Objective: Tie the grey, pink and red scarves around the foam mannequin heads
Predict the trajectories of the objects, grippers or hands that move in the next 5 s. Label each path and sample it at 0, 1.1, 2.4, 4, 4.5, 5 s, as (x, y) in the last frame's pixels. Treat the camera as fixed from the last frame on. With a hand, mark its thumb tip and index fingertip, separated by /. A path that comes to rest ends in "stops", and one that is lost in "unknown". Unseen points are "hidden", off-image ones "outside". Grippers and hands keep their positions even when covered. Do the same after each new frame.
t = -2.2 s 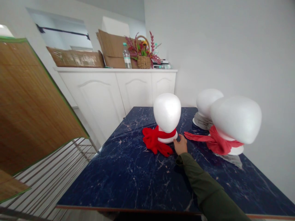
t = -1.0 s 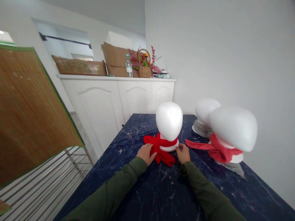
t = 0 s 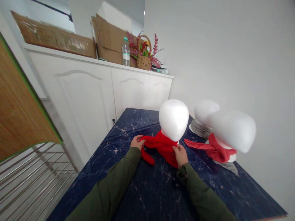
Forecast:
white foam mannequin head: (174, 122) (164, 121) (159, 111) (197, 121) (195, 122) (208, 120)
red scarf: (161, 146) (162, 147) (151, 134) (157, 142) (174, 157) (166, 148)
left hand: (146, 139)/(143, 137) (166, 146)/(159, 133) (150, 131)/(149, 129) (138, 128)/(137, 127) (172, 153)/(172, 138) (180, 167)/(178, 156)
right hand: (172, 146)/(173, 147) (177, 141)/(176, 140) (162, 136)/(161, 135) (189, 142)/(186, 138) (192, 142)/(187, 139) (194, 140)/(189, 137)

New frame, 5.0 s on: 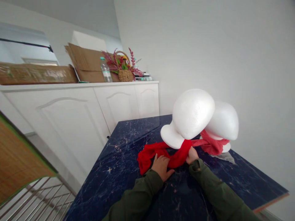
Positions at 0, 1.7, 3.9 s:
white foam mannequin head: (190, 118) (114, 119) (110, 121)
red scarf: (161, 153) (160, 158) (140, 163)
left hand: (175, 171)/(172, 160) (114, 137)/(110, 138) (141, 174)/(137, 172)
right hand: (184, 140)/(180, 138) (169, 155)/(166, 153) (157, 142)/(156, 144)

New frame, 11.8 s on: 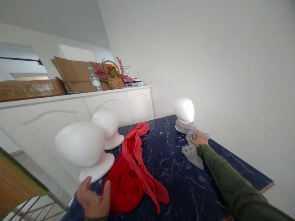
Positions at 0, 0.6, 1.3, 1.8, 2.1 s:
white foam mannequin head: (184, 112) (185, 114) (183, 123) (182, 123) (174, 128)
pink scarf: (137, 161) (137, 154) (138, 147) stops
grey scarf: (193, 142) (185, 158) (187, 168) (188, 168) (192, 177)
left hand: (109, 182)/(91, 174) (153, 198)/(152, 199) (174, 157)/(171, 153) (173, 147)/(176, 148) (181, 155)/(185, 154)
right hand: (191, 137)/(197, 132) (178, 150)/(179, 149) (178, 161)/(178, 159) (184, 141)/(187, 154) (181, 147)/(187, 156)

